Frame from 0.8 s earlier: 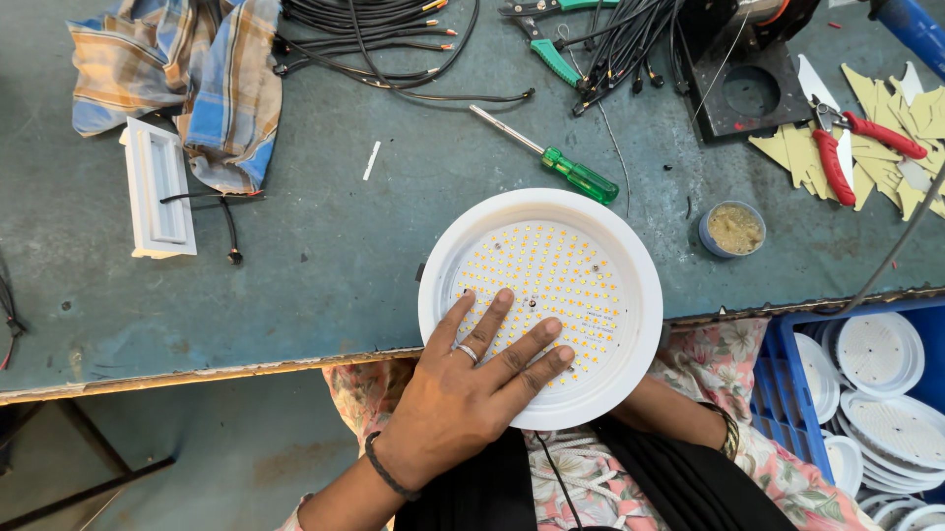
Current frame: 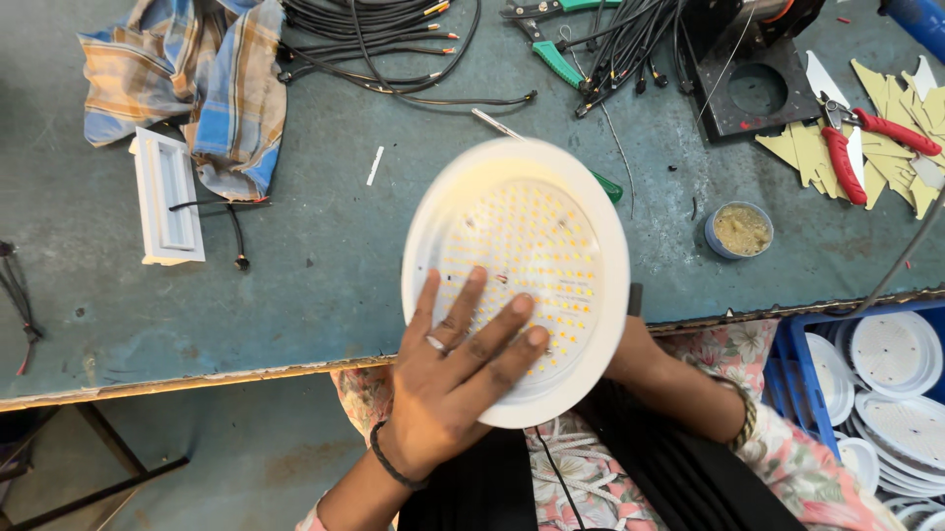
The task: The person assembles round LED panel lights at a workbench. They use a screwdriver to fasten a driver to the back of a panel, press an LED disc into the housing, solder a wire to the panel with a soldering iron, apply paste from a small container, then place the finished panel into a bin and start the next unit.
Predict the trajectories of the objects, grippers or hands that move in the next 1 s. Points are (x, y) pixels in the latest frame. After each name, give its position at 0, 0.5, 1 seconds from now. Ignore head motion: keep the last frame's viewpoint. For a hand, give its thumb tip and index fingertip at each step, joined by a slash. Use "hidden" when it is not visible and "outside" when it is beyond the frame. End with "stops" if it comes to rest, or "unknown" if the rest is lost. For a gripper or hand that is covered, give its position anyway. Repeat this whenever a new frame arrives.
round white LED panel light: (517, 283) (381, 279) (248, 145)
left hand: (529, 368)/(540, 331) (469, 372)/(460, 352) (235, 245)/(271, 217)
right hand: (534, 313)/(528, 283) (471, 250)/(476, 229) (517, 201)/(476, 165)

